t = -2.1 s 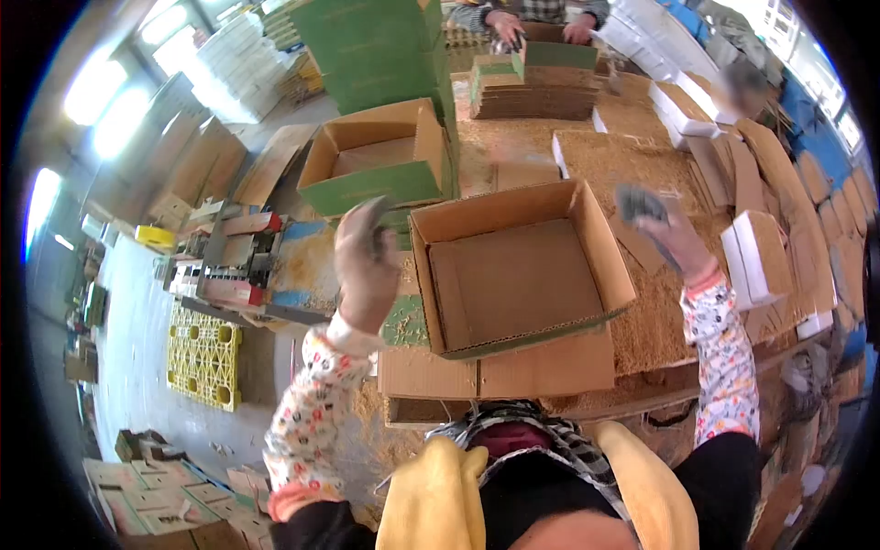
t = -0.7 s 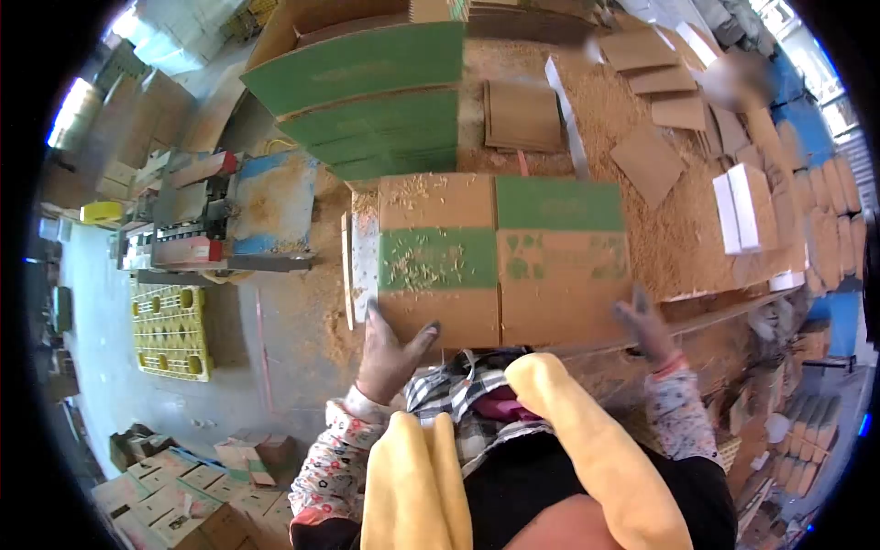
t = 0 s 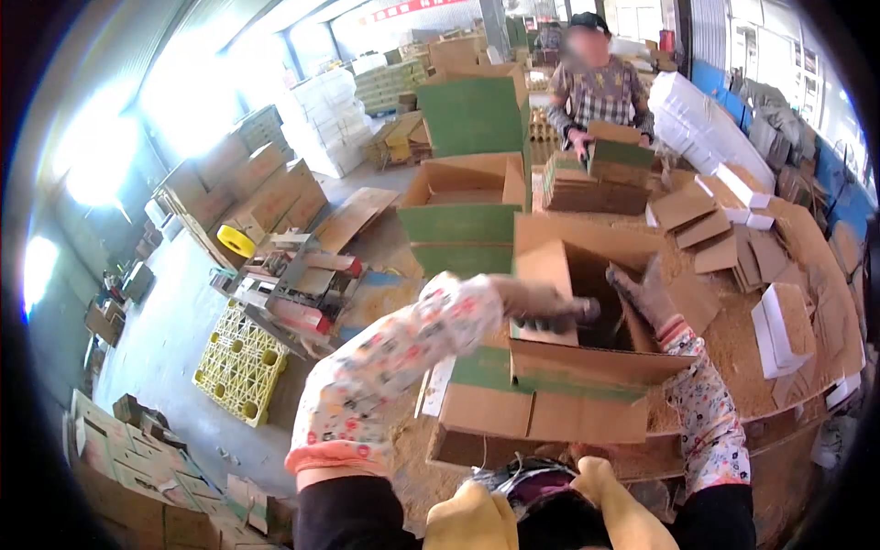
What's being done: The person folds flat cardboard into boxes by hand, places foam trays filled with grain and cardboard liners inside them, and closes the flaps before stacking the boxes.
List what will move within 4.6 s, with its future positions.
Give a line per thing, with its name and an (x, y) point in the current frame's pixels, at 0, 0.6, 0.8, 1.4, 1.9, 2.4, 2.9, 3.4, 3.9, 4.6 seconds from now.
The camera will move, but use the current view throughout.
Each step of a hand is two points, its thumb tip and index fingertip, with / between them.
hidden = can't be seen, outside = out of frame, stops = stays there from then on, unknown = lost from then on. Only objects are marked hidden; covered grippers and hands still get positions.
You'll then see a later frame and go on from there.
green and brown cardboard box: (588, 309) (591, 306) (590, 303) (612, 319) (576, 298) (556, 317) (576, 310) (565, 337) (576, 316) (568, 321)
white foam tray of grain: (662, 359) (662, 359) (662, 359) (662, 359) (662, 359) (664, 372) (694, 302) (570, 298) (565, 323) hidden
brown cardboard liner sheet: (692, 300) (692, 300) (692, 300) (692, 300) (692, 300) (692, 300) (692, 296) (693, 293) (693, 291) (591, 294)
left hand: (591, 313)/(557, 332) (562, 302)/(531, 250) (567, 319)/(544, 268) (571, 315)/(546, 285) (525, 281)/(513, 250) (497, 273)/(496, 245) (516, 254)/(517, 244) (511, 274)/(510, 248) (506, 277)/(507, 249) (503, 258)/(497, 247)
right hand: (622, 277)/(658, 251) (651, 351)/(665, 306) (681, 241)/(693, 217) (632, 346)/(637, 314) (645, 338)/(656, 313) (671, 402)/(684, 413) (732, 339)/(741, 322) (614, 267)/(612, 266) (674, 308)/(684, 270) (528, 327)/(532, 313)

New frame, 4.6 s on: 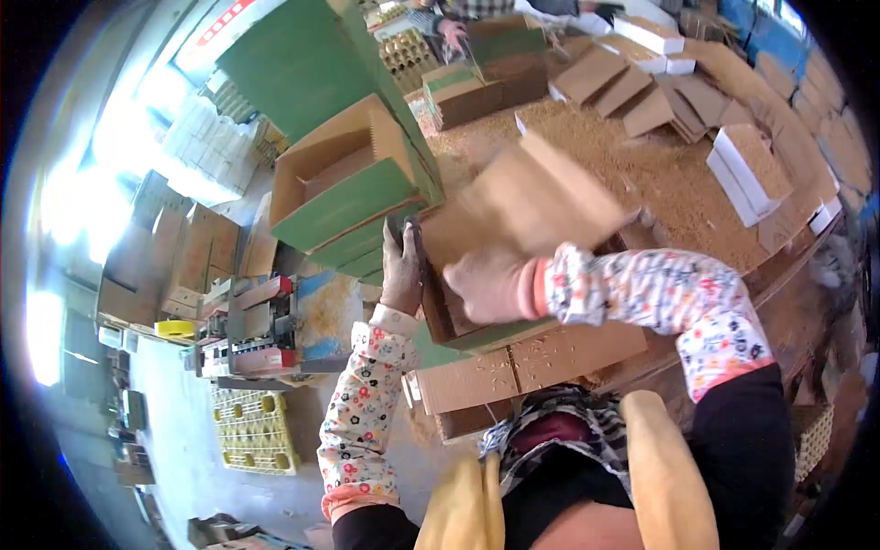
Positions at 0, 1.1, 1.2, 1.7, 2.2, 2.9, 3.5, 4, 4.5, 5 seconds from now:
green and brown cardboard box: (516, 268) (513, 261) (513, 230) (315, 142) (309, 151) stops
green and brown cardboard box: (516, 360) (516, 360) (516, 360) (516, 360) (512, 328) (520, 218) (508, 272) (530, 250) (465, 281) (482, 274)
white foam tray of grain: (706, 241) (706, 241) (706, 241) (706, 241) (706, 241) (706, 241) (706, 241) (706, 241) (704, 251) (689, 250)
brown cardboard liner sheet: (529, 220) (523, 257) (490, 231) (330, 120) hidden hidden hidden hidden hidden hidden
left hand: (408, 228)/(397, 216) (458, 274)/(452, 277) (414, 245)/(432, 243) (291, 236)/(277, 231) (431, 377)/(403, 366) (469, 262)/(445, 253) (436, 264)/(361, 240) (444, 355)/(466, 332) (395, 255)/(380, 217) (415, 236)/(402, 208)
right hand: (472, 302)/(469, 281) (582, 247)/(568, 254) (594, 236)/(579, 239) (425, 171)/(433, 148) (610, 311)/(626, 286) (581, 133)/(582, 126) (535, 259)/(514, 201) (599, 197)/(595, 175) (722, 273)/(738, 280) (724, 291)/(717, 280)

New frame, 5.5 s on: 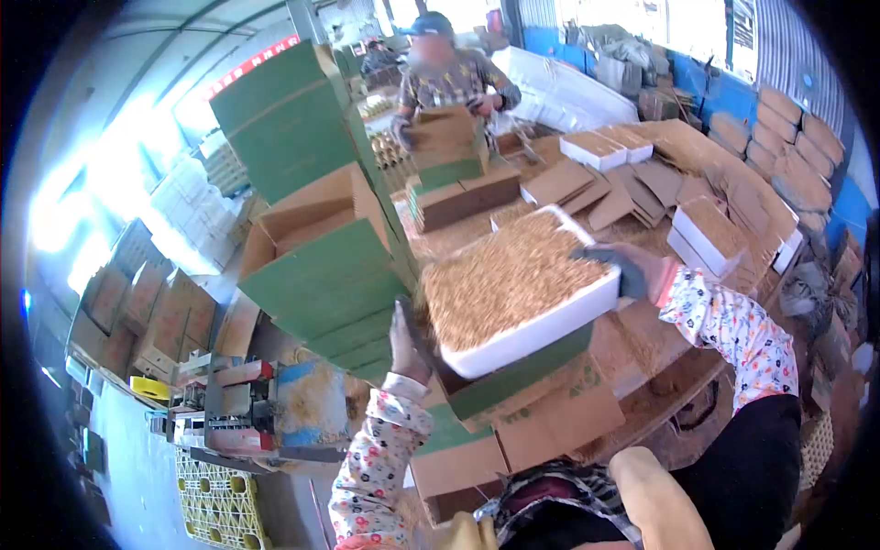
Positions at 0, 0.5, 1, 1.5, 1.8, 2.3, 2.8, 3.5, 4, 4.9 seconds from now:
green and brown cardboard box: (516, 360) (486, 353) (481, 364) (495, 350) (504, 336) (508, 335) (525, 281) (291, 211) (294, 200) (294, 200)
green and brown cardboard box: (509, 433) (509, 433) (509, 433) (509, 433) (509, 433) (509, 433) (509, 433) (509, 433) (509, 433) (506, 403)
white foam tray of grain: (520, 291) (483, 339) (505, 344) (505, 344) hidden hidden hidden hidden hidden hidden
brown cardboard liner sheet: (612, 203) (612, 203) (615, 204) (589, 198) (493, 338) (508, 347) hidden hidden hidden hidden
left hand: (402, 304)/(414, 296) (411, 322)/(404, 303) (418, 324)/(397, 311) (414, 323)/(395, 308) (462, 291)/(450, 257) (460, 352)/(442, 337) (448, 315)/(450, 305) (310, 326)/(268, 318) outside/(587, 525) (451, 448)/(408, 435)
right hand: (581, 257)/(570, 260) (548, 333)/(553, 331) (631, 190)/(651, 190) (599, 213)/(602, 203) (573, 335)/(567, 337) (573, 274)/(562, 270) (587, 307)/(575, 299) (441, 246)/(442, 234) (557, 316)/(546, 312) (603, 407)/(623, 368)

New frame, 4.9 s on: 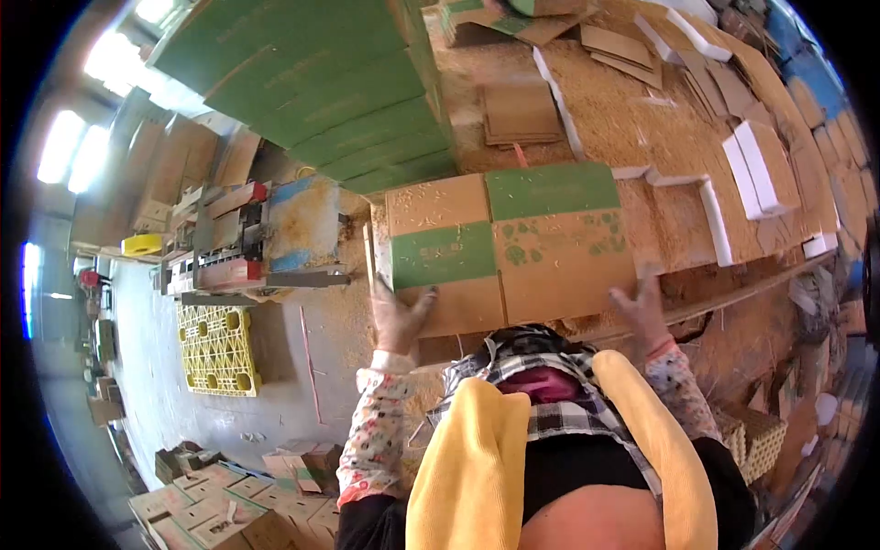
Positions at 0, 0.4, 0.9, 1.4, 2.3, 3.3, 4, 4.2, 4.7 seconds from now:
green and brown cardboard box: (506, 250) (516, 210) (496, 148) (506, 172) (531, 182) (509, 193) (483, 204) (476, 199) (542, 197)
white foam tray of grain: (667, 144) (667, 144) (667, 144) (667, 144) (667, 144) (667, 144) (673, 128) (681, 121) (565, 106)
left hand: (433, 295)/(387, 273) (369, 214)/(375, 217) (377, 153)/(376, 157) (376, 183)/(367, 174) (484, 211)/(427, 148) (442, 148)/(411, 113) (438, 151)/(412, 116) (397, 154)/(377, 133) (417, 89)/(443, 94)
right hand: (612, 294)/(647, 260) (693, 178)/(706, 143) (681, 82)/(679, 62) (673, 97)/(665, 84) (613, 103)/(601, 89) (615, 145)/(596, 131) (681, 152)/(690, 160) (709, 161)/(701, 154) (652, 96)/(629, 89)

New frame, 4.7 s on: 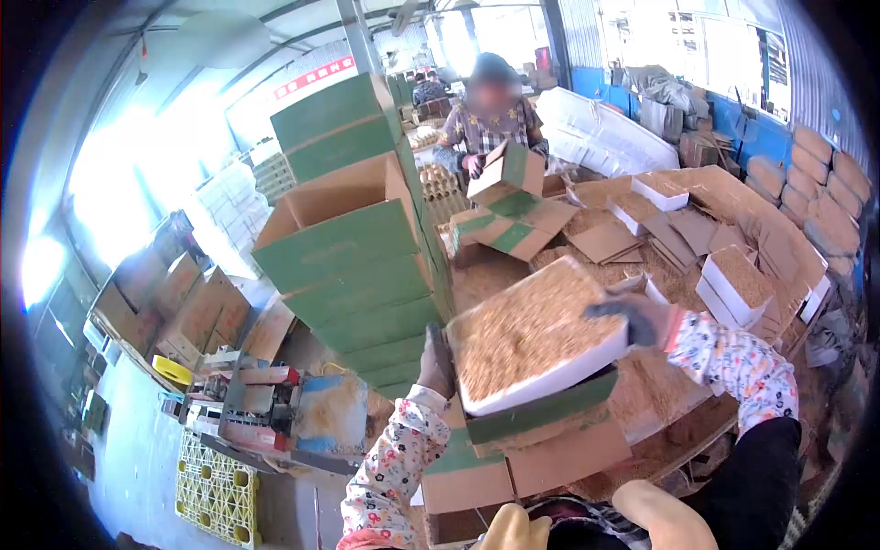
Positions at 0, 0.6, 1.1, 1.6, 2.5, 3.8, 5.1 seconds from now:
green and brown cardboard box: (536, 399) (489, 397) (471, 410) (516, 380) (512, 361) (514, 375) (303, 182)
white foam tray of grain: (536, 334) (513, 380) (513, 380) (513, 380) (513, 380) hidden hidden
brown cardboard liner sheet: (671, 236) (671, 236) (665, 229) (626, 245) (505, 272) (524, 380) hidden
left hand: (441, 325)/(459, 329) (432, 353)/(426, 349) (417, 356)/(410, 357) (451, 347)/(440, 342) (446, 280)/(440, 266) (458, 376)/(445, 370) (396, 431)/(361, 406)
right hand: (592, 310)/(581, 306) (602, 316)/(608, 289) (669, 255)/(666, 250) (636, 221)/(639, 214) (568, 244)/(564, 218) (582, 352)/(583, 347) (584, 393)/(599, 375)

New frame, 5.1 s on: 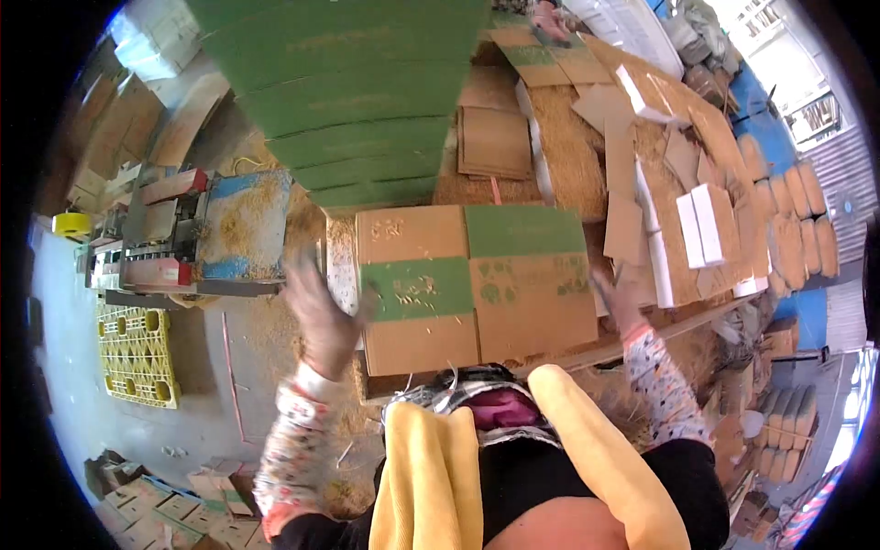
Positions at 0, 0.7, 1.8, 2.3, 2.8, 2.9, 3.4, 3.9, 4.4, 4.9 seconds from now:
green and brown cardboard box: (474, 286) (483, 219) (532, 203) (491, 240) (474, 275) (465, 283) (430, 284) (431, 284) (442, 261) (462, 251)
white foam tray of grain: (571, 186) (571, 186) (571, 186) (571, 186) (571, 186) (571, 186) (560, 187) (581, 163) (609, 161) (517, 224)
left hand: (357, 283)/(309, 248) (353, 117)/(351, 156) (586, 377)/(549, 301) (458, 219)/(462, 230) (427, 210)/(385, 173) (434, 207)/(424, 172) (442, 211)/(430, 189) (439, 217)/(429, 187) (390, 193)/(387, 184) (446, 151)/(446, 148)
right hand: (591, 270)/(599, 251) (689, 204)/(699, 177) (585, 192)/(608, 153) (605, 281)/(623, 243) (609, 211)/(589, 200) (608, 207)/(586, 199) (561, 209)/(559, 214) (604, 185)/(595, 188) (667, 203)/(655, 187) (583, 232)/(583, 204)

